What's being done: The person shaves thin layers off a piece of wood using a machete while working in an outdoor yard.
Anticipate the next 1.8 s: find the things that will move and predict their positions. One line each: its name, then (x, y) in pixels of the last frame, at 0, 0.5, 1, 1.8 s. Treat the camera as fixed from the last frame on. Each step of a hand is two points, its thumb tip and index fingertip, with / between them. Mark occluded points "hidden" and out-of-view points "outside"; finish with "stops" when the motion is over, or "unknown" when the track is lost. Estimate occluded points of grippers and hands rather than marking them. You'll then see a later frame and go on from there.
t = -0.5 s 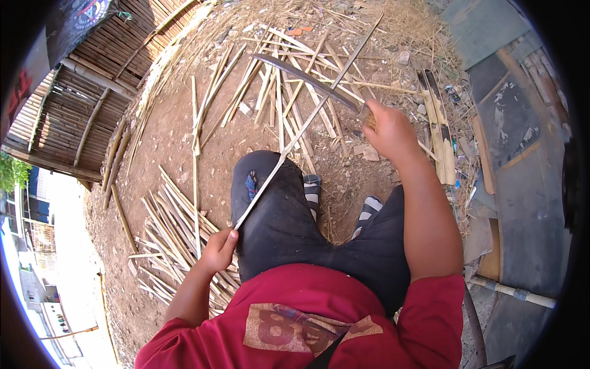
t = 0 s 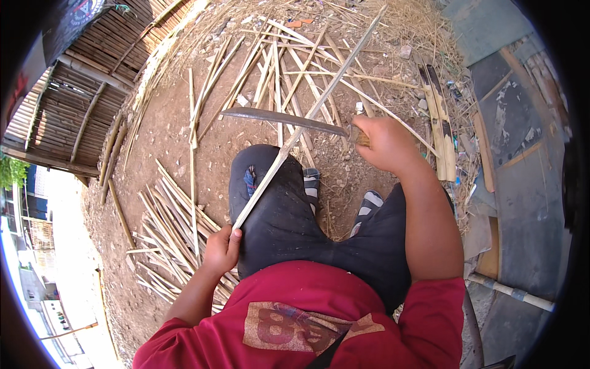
machete with dark curved blade: (297, 121) (280, 128) (269, 160) (276, 151)
right hand: (359, 144)/(359, 132) (342, 151)/(342, 135) (325, 162)/(324, 149) (336, 160)/(334, 150)

